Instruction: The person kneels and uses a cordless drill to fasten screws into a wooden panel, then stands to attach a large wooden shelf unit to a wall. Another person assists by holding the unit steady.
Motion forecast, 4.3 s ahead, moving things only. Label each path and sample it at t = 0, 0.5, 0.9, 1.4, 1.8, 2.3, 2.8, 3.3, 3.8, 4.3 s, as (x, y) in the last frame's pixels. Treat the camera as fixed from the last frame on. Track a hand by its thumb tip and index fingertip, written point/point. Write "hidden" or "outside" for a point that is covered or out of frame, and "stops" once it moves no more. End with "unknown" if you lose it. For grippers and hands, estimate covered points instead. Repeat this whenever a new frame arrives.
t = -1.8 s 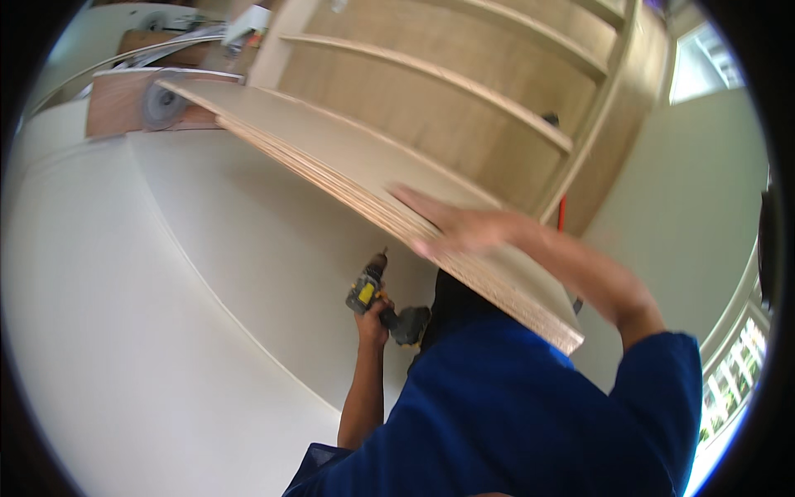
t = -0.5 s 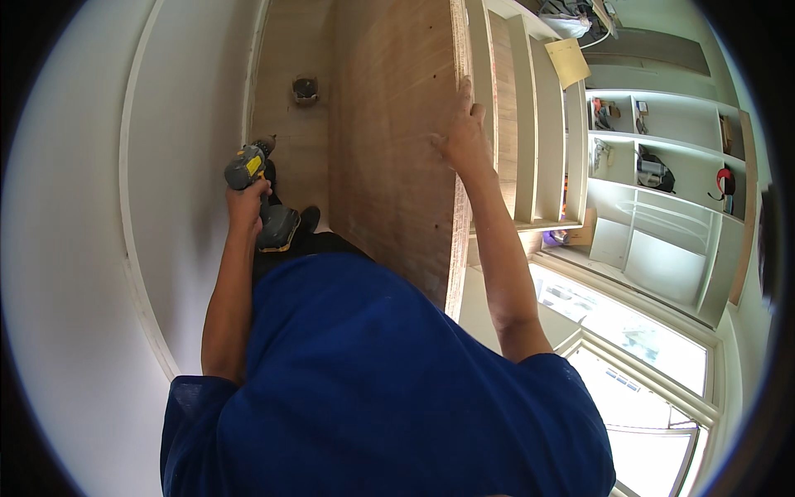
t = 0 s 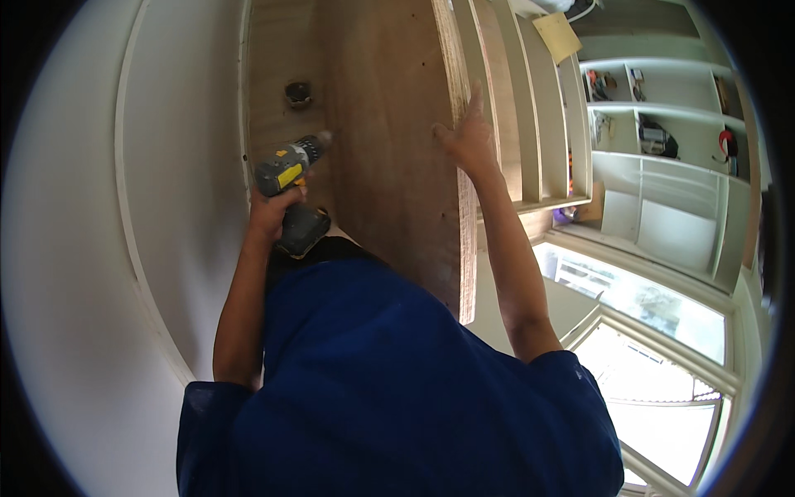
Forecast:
grey and yellow cordless drill: (289, 181) (358, 168) (355, 163) (355, 144) (351, 149) (351, 148) (355, 151) stops
left hand: (304, 190)/(301, 169) (368, 189)/(376, 155) (365, 184)/(373, 149) (364, 167)/(376, 114) (360, 166)/(364, 132) (366, 168)/(359, 117) (365, 174)/(367, 120) (360, 180)/(366, 113) (366, 179)/(370, 119) (365, 179)/(367, 120)
right hand: (438, 128)/(476, 87) (450, 153)/(471, 140) (445, 152)/(467, 138) (448, 152)/(469, 142) (449, 153)/(470, 143) (445, 155)/(470, 135) (449, 155)/(474, 135) stops

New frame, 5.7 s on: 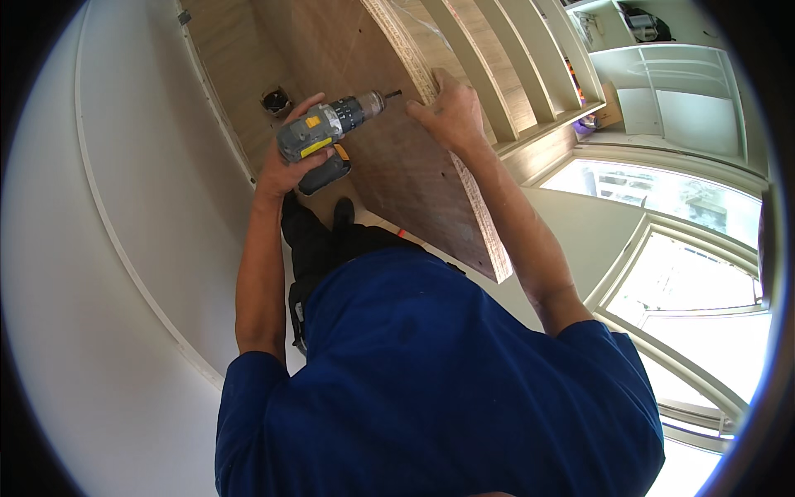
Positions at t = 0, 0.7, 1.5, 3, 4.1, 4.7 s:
grey and yellow cordless drill: (317, 138) (316, 140) (263, 194) (250, 189) (257, 194) (254, 199)
left hand: (333, 152)/(321, 97) (330, 156)/(319, 99) (271, 205)/(262, 175) (259, 195)/(255, 173) (268, 197)/(261, 185) (263, 196)/(252, 187)
right hand: (410, 105)/(433, 88) (408, 103)/(428, 81) (430, 86)/(391, 84) (488, 226)/(456, 200) (388, 42)/(404, 2) (364, 1)/outside

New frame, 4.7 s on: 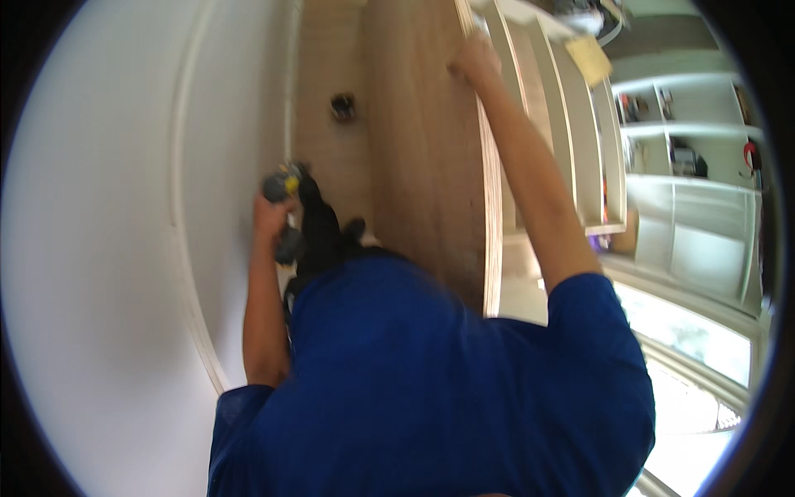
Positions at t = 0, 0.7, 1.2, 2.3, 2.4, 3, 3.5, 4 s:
grey and yellow cordless drill: (282, 199) (302, 191) (296, 193) (280, 194) (283, 192) (282, 196) (275, 192) (290, 109)
left hand: (291, 200)/(285, 188) (310, 204)/(311, 173) (304, 205)/(304, 180) (289, 202)/(280, 185) (292, 202)/(281, 182) (292, 204)/(281, 183) (283, 205)/(272, 184) (296, 122)/(292, 101)
right hand: (453, 62)/(475, 31) (458, 202)/(494, 151) (462, 309)/(502, 261) (483, 140)/(494, 94) (485, 155)/(498, 109) (477, 174)/(509, 135) (448, 32)/(471, 16) (429, 30)/(454, 17)

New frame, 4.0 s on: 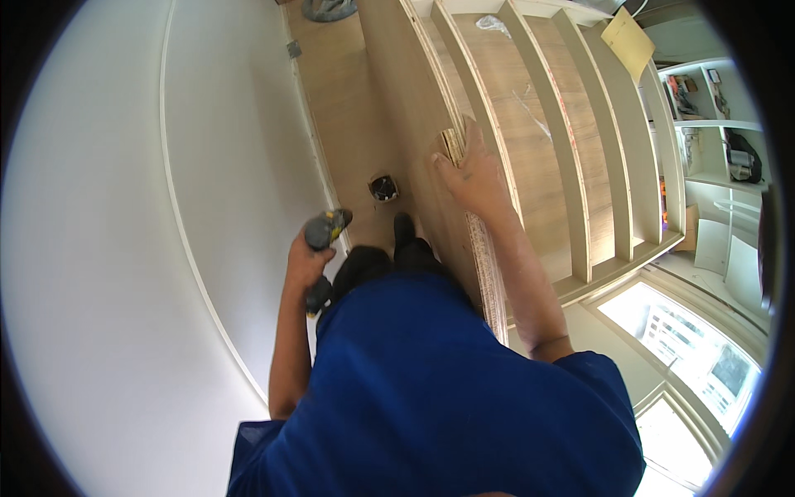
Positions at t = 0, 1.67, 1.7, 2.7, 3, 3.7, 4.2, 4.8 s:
grey and yellow cordless drill: (323, 237) (322, 126) (324, 122) (315, 128) (321, 132) (311, 150) (300, 142) (292, 161)
left hand: (331, 254)/(323, 224) (320, 138)/(317, 136) (322, 133)/(318, 132) (321, 132)/(325, 124) (323, 144)/(318, 141) (313, 162)/(309, 156) (291, 159)/(296, 151) (312, 166)/(318, 160)
right hand: (440, 158)/(470, 120) (428, 151)/(458, 142) (427, 149)/(456, 141) (419, 103)/(455, 63) (407, 117)/(441, 76) (445, 214)/(461, 177) (456, 262)/(474, 232) (452, 316)/(487, 317)

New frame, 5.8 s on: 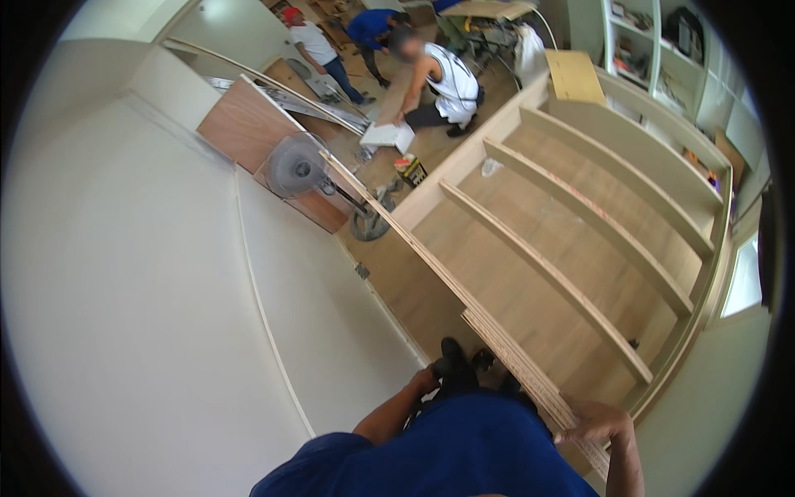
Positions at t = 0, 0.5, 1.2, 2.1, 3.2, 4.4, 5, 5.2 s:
grey and yellow cordless drill: (437, 370) (440, 377) (452, 375) (447, 379) (426, 348) (386, 308) (357, 277) (342, 261)
left hand: (442, 385)/(437, 368) (445, 390)/(439, 372) (452, 385)/(450, 371) (448, 389)/(445, 376) (428, 358)/(424, 342) (388, 322)/(387, 324) (360, 285)/(358, 289) (345, 270)/(345, 273)
right hand: (554, 444)/(566, 394) (532, 415)/(543, 364) (583, 405)/(583, 407) (577, 403)/(581, 401) (493, 337)/(499, 294) (420, 227)/(402, 197) (365, 199)/(358, 174) (351, 194)/(346, 172)

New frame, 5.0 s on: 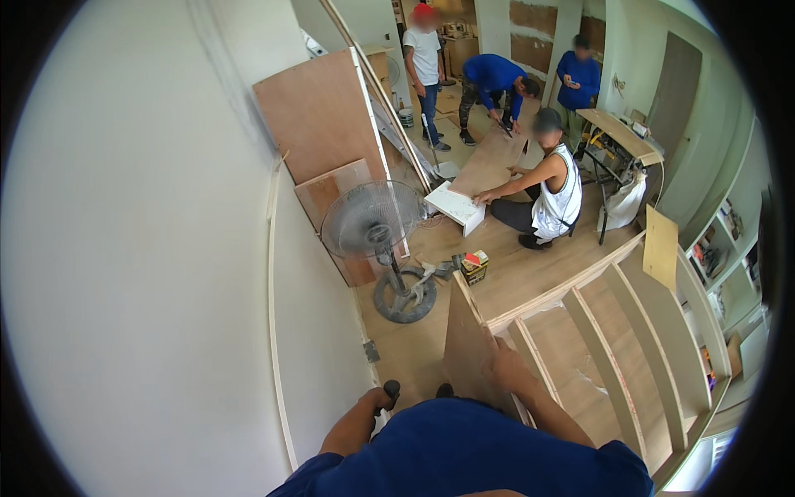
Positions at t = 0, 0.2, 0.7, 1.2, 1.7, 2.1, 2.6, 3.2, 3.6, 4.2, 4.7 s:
grey and yellow cordless drill: (390, 393) (377, 366) (381, 332) (407, 313) (435, 314) (428, 313) (402, 313) hidden hidden hidden hidden
left hand: (392, 406)/(386, 405) (379, 380)/(376, 380) (373, 348)/(370, 348) (392, 322)/(391, 321) (416, 319)/(418, 316) (413, 318)/(411, 314) (387, 319)/(388, 313) unknown
right hand: (484, 365)/(488, 325) (474, 357)/(476, 317) (465, 319)/(458, 285) (466, 312)/(479, 298) (495, 383)/(510, 388) (511, 374)/(506, 393) (512, 373)/(506, 392) (513, 362)/(514, 367) (515, 364)/(516, 367) (513, 366)/(515, 372) (513, 374)/(519, 370)

